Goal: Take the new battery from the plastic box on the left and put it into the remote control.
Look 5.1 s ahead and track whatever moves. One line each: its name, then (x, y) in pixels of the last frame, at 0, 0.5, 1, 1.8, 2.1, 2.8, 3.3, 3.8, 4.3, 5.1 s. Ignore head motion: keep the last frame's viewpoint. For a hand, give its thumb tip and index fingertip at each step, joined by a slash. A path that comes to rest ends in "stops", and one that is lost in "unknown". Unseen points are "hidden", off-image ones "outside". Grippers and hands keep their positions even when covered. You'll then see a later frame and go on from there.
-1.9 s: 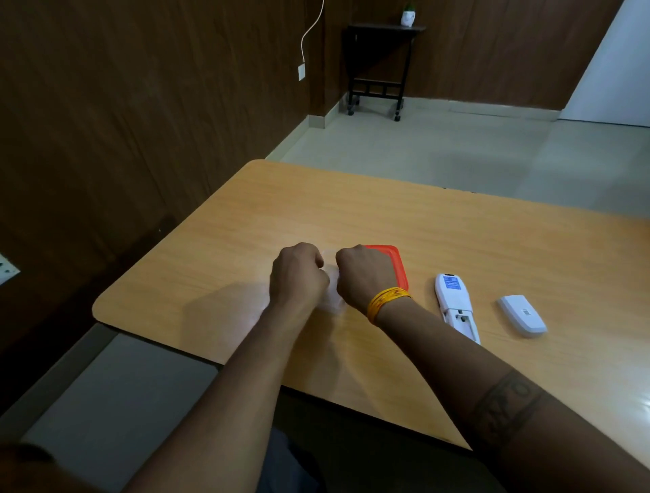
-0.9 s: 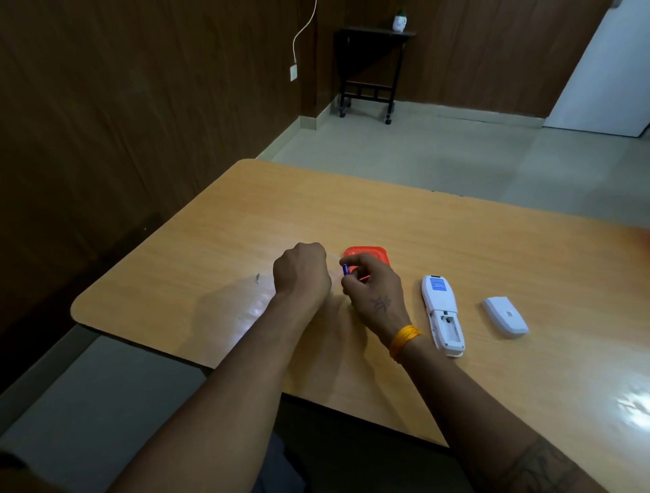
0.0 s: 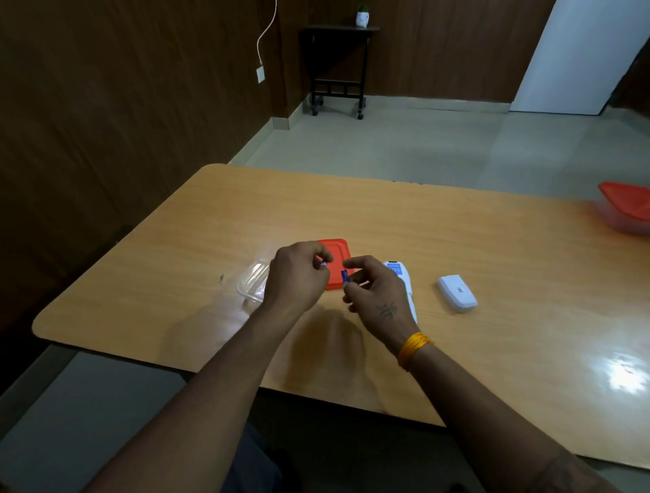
blue battery: (345, 276) (410, 295) (403, 302) (402, 314) stops
blue battery: (323, 264) (392, 295) (391, 308) (393, 316) (391, 317) (399, 290) (417, 289) (407, 305) (406, 305) (407, 311)
left hand: (320, 266)/(331, 260) (388, 304)/(396, 293) (395, 320)/(396, 289) (407, 325)/(401, 294) (404, 325)/(395, 287) (404, 298)/(400, 288) (409, 288)/(413, 282) (412, 332)/(392, 305) (411, 327)/(391, 291) (407, 293)/(378, 302)
right hand: (350, 284)/(343, 265) (425, 295)/(417, 287) (411, 297)/(408, 293) (403, 300)/(399, 296) (403, 308)/(400, 306) (417, 300)/(406, 290) (419, 293)/(417, 276) (411, 306)/(413, 306) (409, 314)/(413, 314) (444, 290)/(456, 283)

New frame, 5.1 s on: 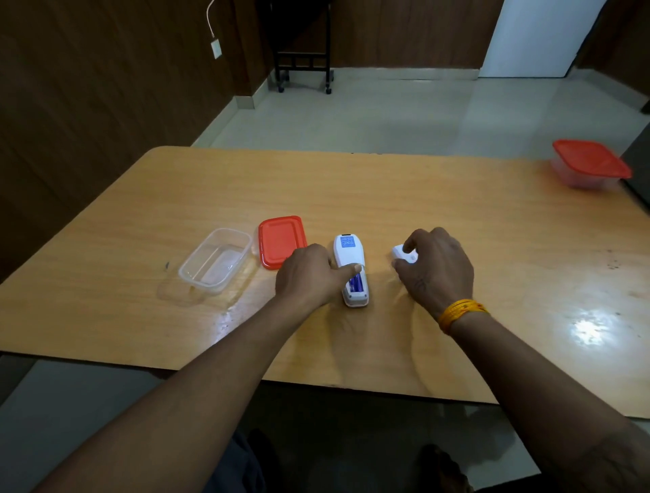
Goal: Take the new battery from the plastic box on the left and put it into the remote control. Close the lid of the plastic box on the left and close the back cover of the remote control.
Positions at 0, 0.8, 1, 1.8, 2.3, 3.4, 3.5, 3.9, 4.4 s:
blue battery: (352, 284) (351, 259) (350, 253) hidden hidden hidden hidden hidden hidden
blue battery: (359, 283) (353, 260) (352, 254) hidden hidden hidden hidden hidden hidden
white remote control: (351, 269) (358, 251) (349, 236) (352, 221) (354, 221) (390, 252) stops
white battery cover: (405, 255) (407, 257) (397, 247) (364, 244) (366, 245) (395, 267) (396, 264) (393, 270) (393, 270)
left hand: (358, 265)/(330, 277) (362, 275)/(341, 261) (363, 227)/(361, 237) (329, 202)/(367, 215) (335, 205)/(375, 221) (368, 244)/(374, 250) (361, 232)/(365, 242) (281, 239)/(281, 238) (275, 248)/(274, 243)
right hand: (395, 258)/(407, 250) (404, 261)/(416, 257) (390, 254)/(405, 249) (358, 253)/(369, 228) (358, 258)/(368, 234) (386, 263)/(405, 260) (388, 257)/(405, 256) (311, 257)/(322, 249) (300, 245)/(308, 252)

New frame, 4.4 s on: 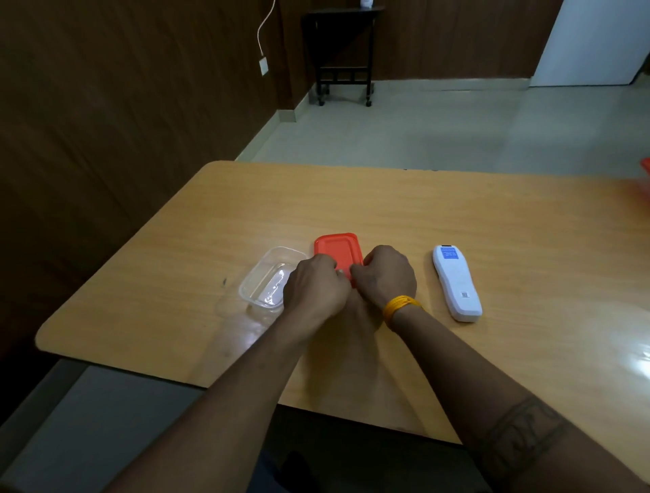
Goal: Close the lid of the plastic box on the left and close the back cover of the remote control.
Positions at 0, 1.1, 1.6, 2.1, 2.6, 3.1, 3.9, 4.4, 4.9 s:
clear plastic box: (272, 278) (272, 278) (276, 293) (273, 296) (291, 291) (297, 286) (268, 298) (149, 301) (101, 303)
red plastic lid: (338, 253) (282, 261) (284, 269) (278, 275) (294, 267) (300, 263) (271, 278) (152, 281) (102, 287)
left hand: (335, 271)/(331, 264) (257, 251)/(254, 246) (258, 256)/(257, 252) (252, 263)/(252, 268) (266, 238)/(265, 265) (269, 235)/(281, 260) (241, 229)/(253, 262) (109, 280)/(105, 282) (47, 294)/(56, 282)
right hand: (358, 267)/(366, 275) (319, 246)/(326, 230) (298, 262)/(311, 251) (291, 263)/(305, 257) (304, 252)/(305, 259) (312, 228)/(301, 264) (283, 252)/(292, 264) (155, 272)/(162, 278) (102, 291)/(107, 296)

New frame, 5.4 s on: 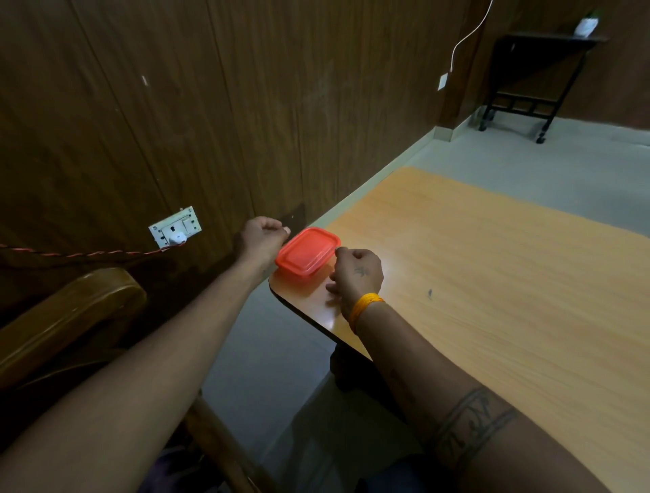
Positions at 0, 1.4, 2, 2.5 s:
left hand: (286, 230)/(282, 224) outside outside (642, 329)/outside
right hand: (345, 250)/(341, 257) outside outside outside

